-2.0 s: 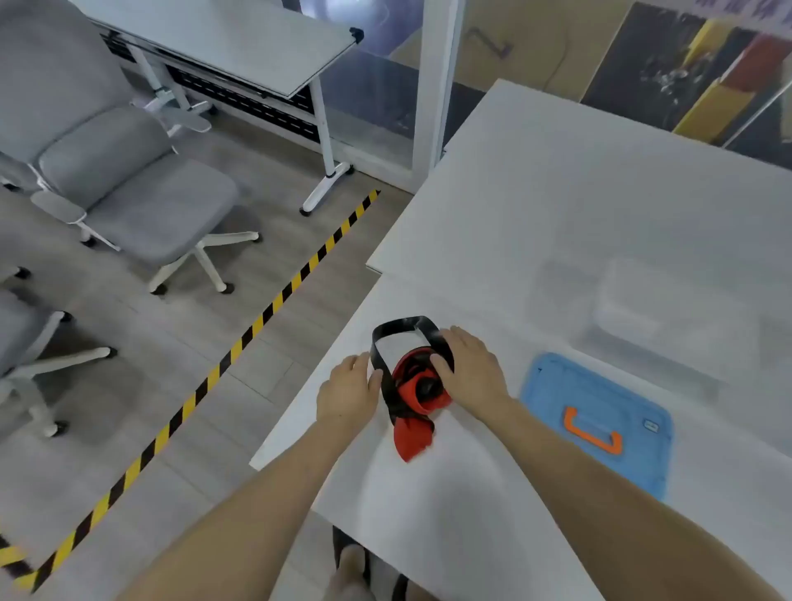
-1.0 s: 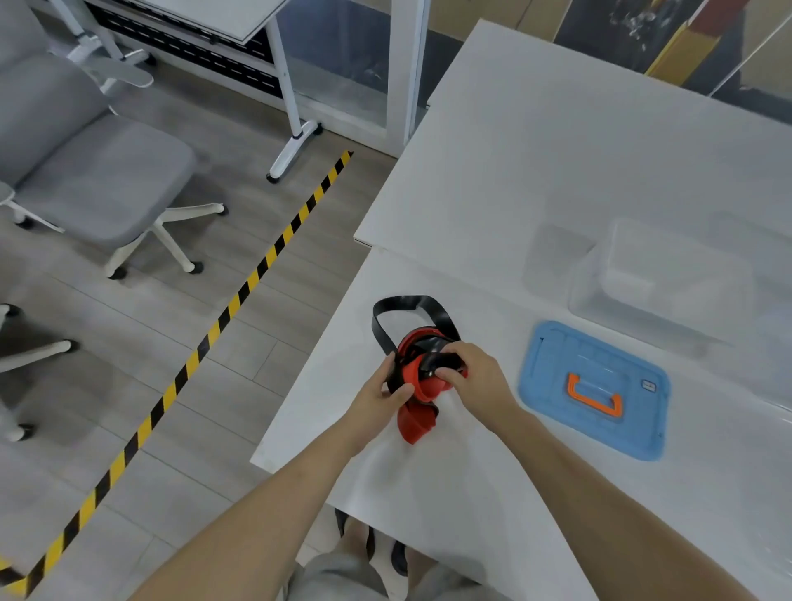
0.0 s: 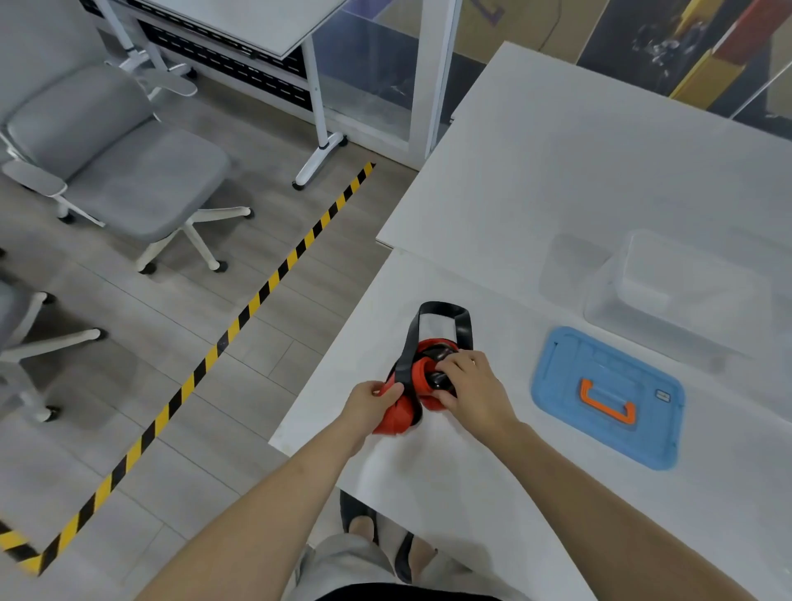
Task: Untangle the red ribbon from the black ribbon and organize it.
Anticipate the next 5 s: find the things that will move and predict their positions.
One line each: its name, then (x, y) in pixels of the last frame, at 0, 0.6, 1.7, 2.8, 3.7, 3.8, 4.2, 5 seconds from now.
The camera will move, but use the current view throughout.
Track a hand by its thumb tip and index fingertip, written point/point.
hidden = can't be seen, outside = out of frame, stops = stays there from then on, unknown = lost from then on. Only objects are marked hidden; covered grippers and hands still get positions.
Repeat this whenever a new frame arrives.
red ribbon: (417, 387) (411, 362) (382, 368) (457, 308) (452, 297) (456, 298) (462, 300) (487, 271)
black ribbon: (431, 359) (439, 366) (421, 382) (407, 391) (432, 403) stops
left hand: (401, 383)/(393, 388) (391, 385)/(398, 355) (354, 346)/(354, 335) (449, 352)/(437, 305) (439, 278)/(446, 271) (447, 271)/(450, 265) (461, 270)/(459, 264) (459, 326)/(459, 318)
right hand: (436, 391)/(437, 368) (441, 407)/(448, 389) (412, 356)/(409, 348) (475, 252)/(471, 269) (459, 300)/(465, 282) (456, 308)/(464, 286) (449, 307)/(459, 294) (505, 239)/(516, 226)

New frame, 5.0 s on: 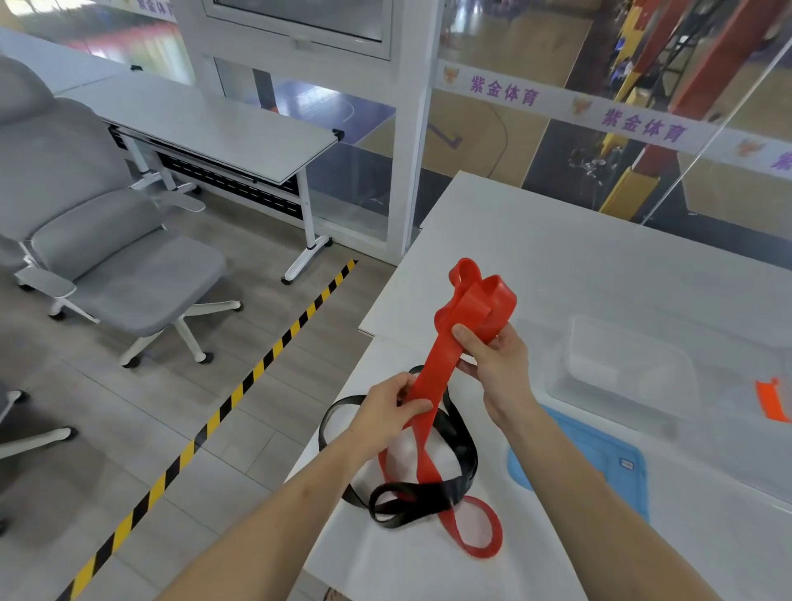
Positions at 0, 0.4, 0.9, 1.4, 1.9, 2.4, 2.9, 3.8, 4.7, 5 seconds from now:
red ribbon: (445, 353) (437, 373) (438, 380) (434, 372) (460, 347) (476, 336) (448, 361) (647, 591) outside outside
black ribbon: (406, 465) (406, 465) (406, 465) (406, 465) (409, 454) (404, 444) stops
left hand: (430, 400)/(430, 393) (420, 386)/(415, 374) (417, 371)/(419, 365) (423, 355)/(422, 354) (454, 424)/(441, 373) (455, 414)/(456, 382) (416, 357)/(426, 351) (592, 560)/(599, 548) (522, 585)/(509, 560) (521, 589)/(500, 551)
right hand: (458, 328)/(466, 318) (466, 350)/(484, 350) (451, 371)/(445, 344) (412, 388)/(441, 345) (457, 337)/(486, 311) (501, 309)/(493, 312) (467, 362)/(493, 329) (689, 597)/(744, 585) outside/(617, 555) outside/(628, 555)

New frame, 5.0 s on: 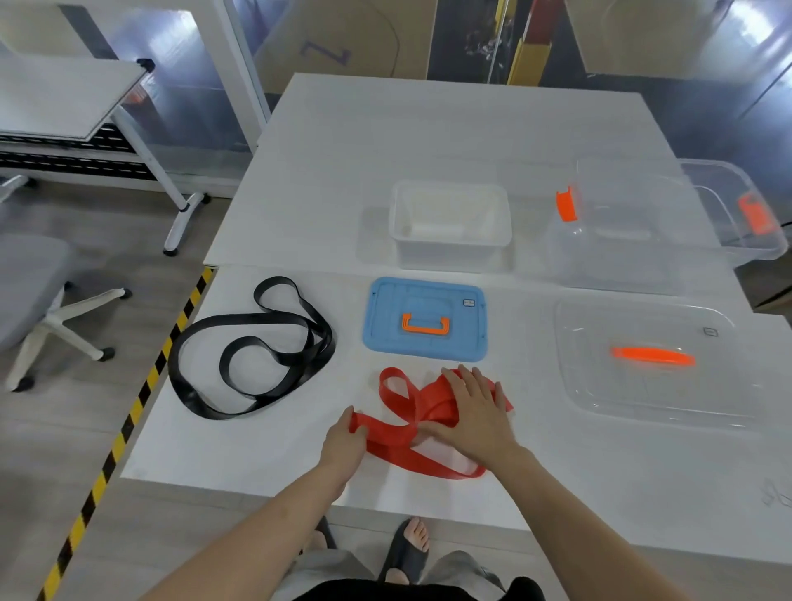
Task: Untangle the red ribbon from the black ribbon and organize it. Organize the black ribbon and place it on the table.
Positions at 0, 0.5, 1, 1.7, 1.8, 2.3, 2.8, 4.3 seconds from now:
red ribbon: (421, 419) (424, 417) (419, 434) (441, 414) stops
black ribbon: (254, 351) (254, 351) (254, 351) (254, 351) (254, 351) (248, 348) (253, 356) (236, 352)
left hand: (360, 427)/(349, 407) (353, 431)/(363, 415) (339, 419)/(330, 399) (229, 409)/(223, 374) (220, 423)/(225, 388) (204, 410)/(208, 387) (201, 392)/(177, 360) (182, 359)/(182, 344)
right hand: (417, 420)/(444, 369) (430, 420)/(443, 380) (403, 411)/(409, 381) (286, 394)/(282, 347) (296, 396)/(279, 353) (285, 391)/(276, 372) (275, 341)/(303, 303) (261, 364)/(260, 355)

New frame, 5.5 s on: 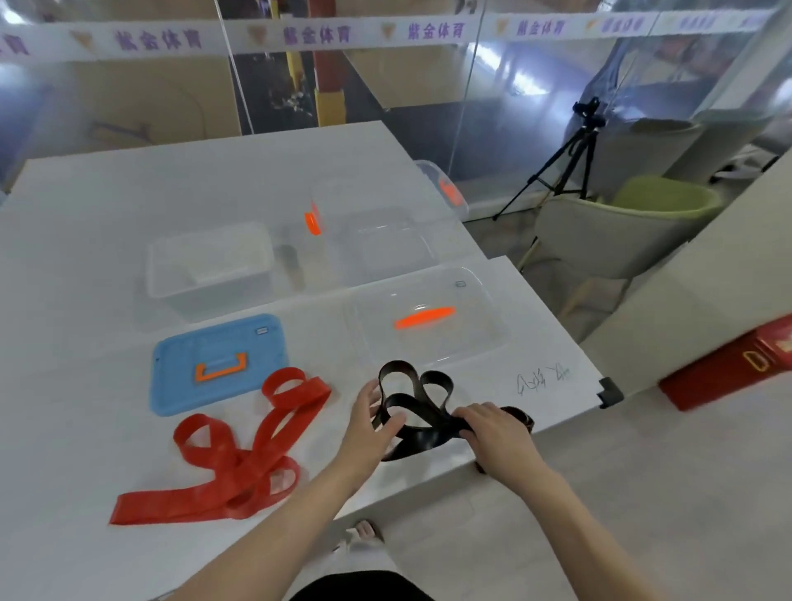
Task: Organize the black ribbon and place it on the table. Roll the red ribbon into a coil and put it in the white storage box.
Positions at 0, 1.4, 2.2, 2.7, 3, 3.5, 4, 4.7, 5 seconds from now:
red ribbon: (241, 461) (241, 461) (241, 461) (243, 461) (248, 464) (245, 461) (207, 447) (191, 441) (144, 399)
black ribbon: (427, 415) (478, 389) (451, 384) stops
left hand: (404, 414)/(379, 382) (443, 419)/(412, 405) (275, 504)/(265, 486) (211, 492)/(204, 471) (199, 477)/(195, 460) (169, 439)/(175, 426) (165, 319)/(173, 297) (118, 320)/(130, 304) (21, 242)/(22, 217)
right hand: (465, 432)/(456, 419) (488, 406)/(476, 381) (328, 467)/(317, 444) (287, 438)/(283, 422) (270, 403)/(267, 391) (271, 372)/(263, 370) (201, 307)/(188, 307) (133, 331)/(136, 314) (69, 317)/(97, 291)

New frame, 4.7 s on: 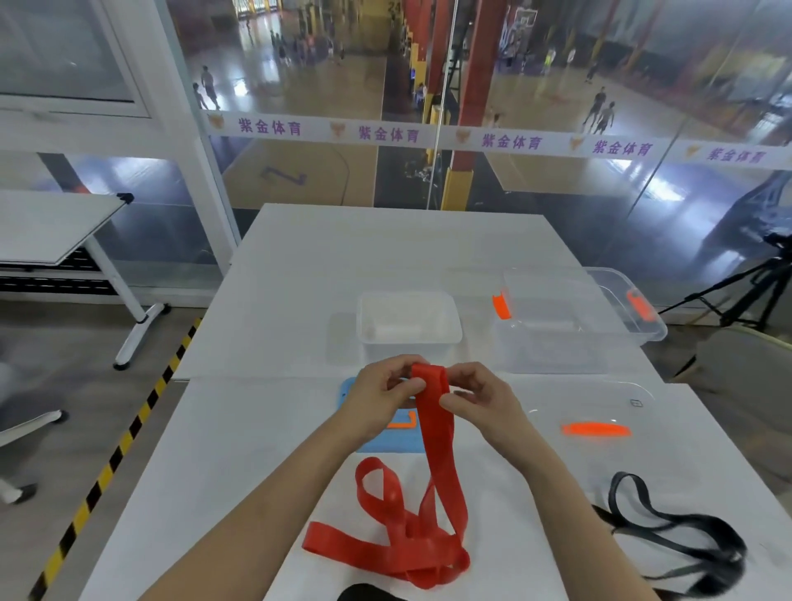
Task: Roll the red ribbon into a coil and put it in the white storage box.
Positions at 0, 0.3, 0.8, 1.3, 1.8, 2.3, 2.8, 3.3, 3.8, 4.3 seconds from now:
red ribbon: (423, 502) (410, 452) (417, 429) (423, 440) (408, 431) (410, 425) (428, 421) (414, 422) (410, 414) (415, 409)
left hand: (419, 381)/(431, 369) (411, 315)/(423, 298) (380, 291)/(394, 269) (380, 314)/(381, 292) (387, 304)/(393, 289) (366, 290)/(379, 277) (362, 326)/(376, 323) (401, 366)/(396, 351) (404, 357)/(392, 344) (387, 337)/(399, 307)
right hand: (438, 396)/(442, 381) (426, 381)/(418, 355) (420, 346)/(427, 340) (416, 356)/(423, 343) (397, 365)/(422, 334) (406, 364)/(420, 333) (429, 339)/(438, 325) (409, 362)/(411, 347) (408, 355)/(418, 340) (418, 360)/(432, 339)

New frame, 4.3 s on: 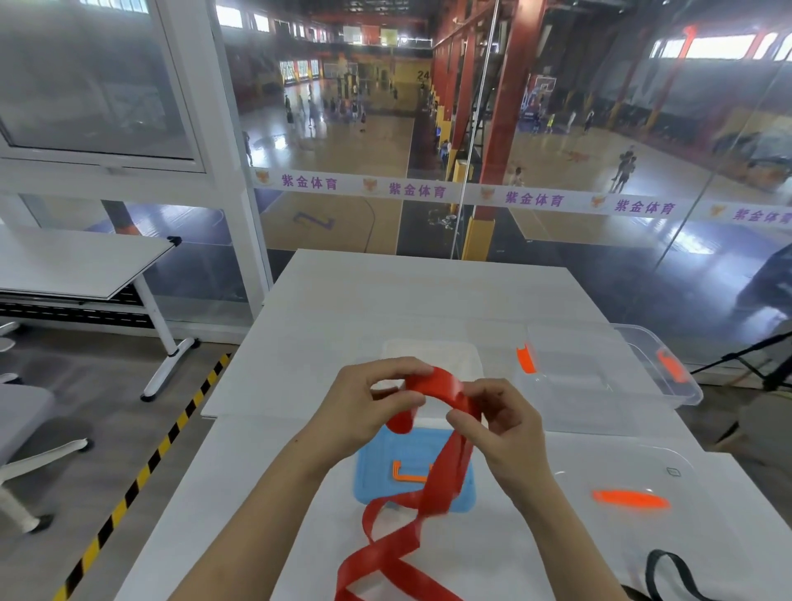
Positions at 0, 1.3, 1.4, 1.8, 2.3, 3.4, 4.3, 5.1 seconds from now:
red ribbon: (441, 465) (436, 409) (430, 412) (432, 405) (436, 409) (443, 375) (452, 367) (443, 412)
left hand: (418, 392)/(431, 364) (408, 378)/(415, 356) (418, 392)/(407, 373) (419, 380)/(423, 341) (433, 393)/(436, 348) (437, 363)/(439, 331) (425, 340)/(429, 318) (444, 385)/(447, 370)
right hand: (447, 416)/(462, 396) (450, 389)/(459, 372) (441, 398)/(445, 381) (440, 408)/(451, 360) (436, 397)/(434, 372) (447, 375)/(449, 339) (461, 374)/(462, 343) (449, 416)/(448, 384)

